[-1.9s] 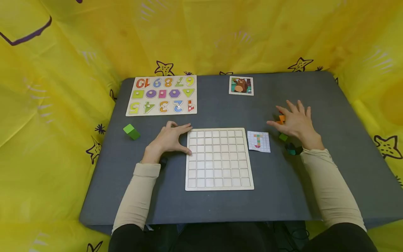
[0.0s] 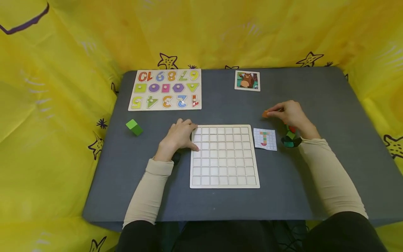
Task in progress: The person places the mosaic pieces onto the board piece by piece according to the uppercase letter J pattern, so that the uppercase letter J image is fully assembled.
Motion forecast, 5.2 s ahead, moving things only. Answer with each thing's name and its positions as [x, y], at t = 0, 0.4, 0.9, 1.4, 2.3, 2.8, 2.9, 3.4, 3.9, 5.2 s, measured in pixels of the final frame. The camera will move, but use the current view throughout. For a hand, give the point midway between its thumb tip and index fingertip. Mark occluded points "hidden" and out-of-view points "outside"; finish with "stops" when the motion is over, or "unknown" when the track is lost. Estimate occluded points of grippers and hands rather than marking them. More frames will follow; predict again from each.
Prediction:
orange square tile: [266, 114] [223, 127] [213, 130] [213, 130] [213, 137] stops
green square tile: [288, 128] [288, 128] [288, 128] [288, 128] [288, 128] [288, 128] [288, 128] [288, 126] [287, 128] [225, 135]
right hand: [267, 113] [224, 125] [212, 130] [211, 131] [215, 134] [287, 121] [291, 122] [291, 126] [290, 129] [225, 134]

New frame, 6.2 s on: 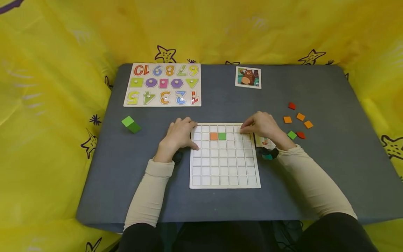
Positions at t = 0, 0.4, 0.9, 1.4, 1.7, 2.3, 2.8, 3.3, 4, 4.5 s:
orange square tile: [288, 120] [288, 119] [288, 118] [288, 120] [277, 121] [243, 130] [237, 131] [230, 135] stops
right hand: [239, 130] [266, 125] [286, 119] [288, 120] [278, 119] [243, 128] [235, 128] [228, 133] [234, 131] [261, 126]

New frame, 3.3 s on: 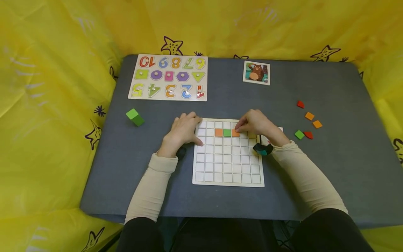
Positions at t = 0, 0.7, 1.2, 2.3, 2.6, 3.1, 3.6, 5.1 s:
orange square tile: [317, 124] [317, 124] [317, 124] [318, 123] [317, 122] [285, 122] [248, 130] [228, 141]
right hand: [234, 131] [240, 128] [268, 124] [320, 122] [319, 123] [287, 121] [249, 128] [248, 130]

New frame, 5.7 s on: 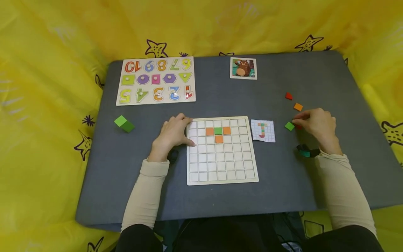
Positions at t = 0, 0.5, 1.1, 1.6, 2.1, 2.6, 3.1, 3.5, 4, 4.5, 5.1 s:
green square tile: [290, 126] [287, 126] [282, 122] [248, 131] [223, 144] [219, 148] stops
orange square tile: [298, 106] [298, 106] [298, 106] [298, 106] [298, 106] [298, 106] [298, 106] [298, 106] [296, 106] [296, 108] [276, 112]
right hand: [294, 120] [288, 126] [284, 122] [248, 130] [222, 143] [216, 148] [225, 140] [259, 122] [296, 108] [295, 107] [278, 110]

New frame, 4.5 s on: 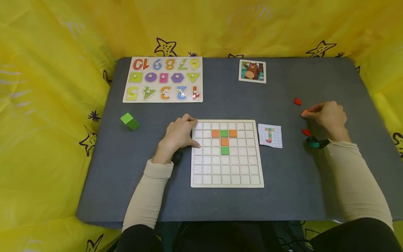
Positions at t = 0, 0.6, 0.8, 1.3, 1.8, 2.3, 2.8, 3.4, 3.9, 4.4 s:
orange square tile: [305, 113] [285, 117] [271, 124] [240, 142] [226, 159] stops
red quarter-circle tile: [307, 132] [307, 132] [307, 132] [307, 132] [307, 132] [307, 132] [307, 132] [308, 132] [308, 132] [286, 129]
right hand: [305, 112] [287, 114] [273, 121] [240, 140] [224, 159] [223, 162] [248, 143] [297, 128] [311, 132] [288, 128]

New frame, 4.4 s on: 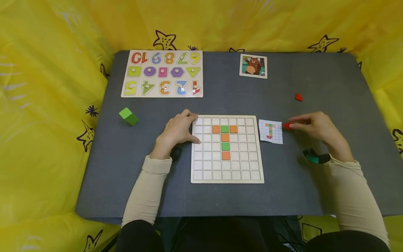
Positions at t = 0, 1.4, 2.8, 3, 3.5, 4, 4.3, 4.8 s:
red quarter-circle tile: [287, 126] [217, 164] stops
red quarter-circle tile: [298, 97] [298, 97] [298, 97] [298, 97] [299, 97] [299, 97] [298, 99] [287, 105]
right hand: [289, 124] [217, 165] [226, 151] [247, 131] [295, 101] [298, 96] [299, 96] [290, 101]

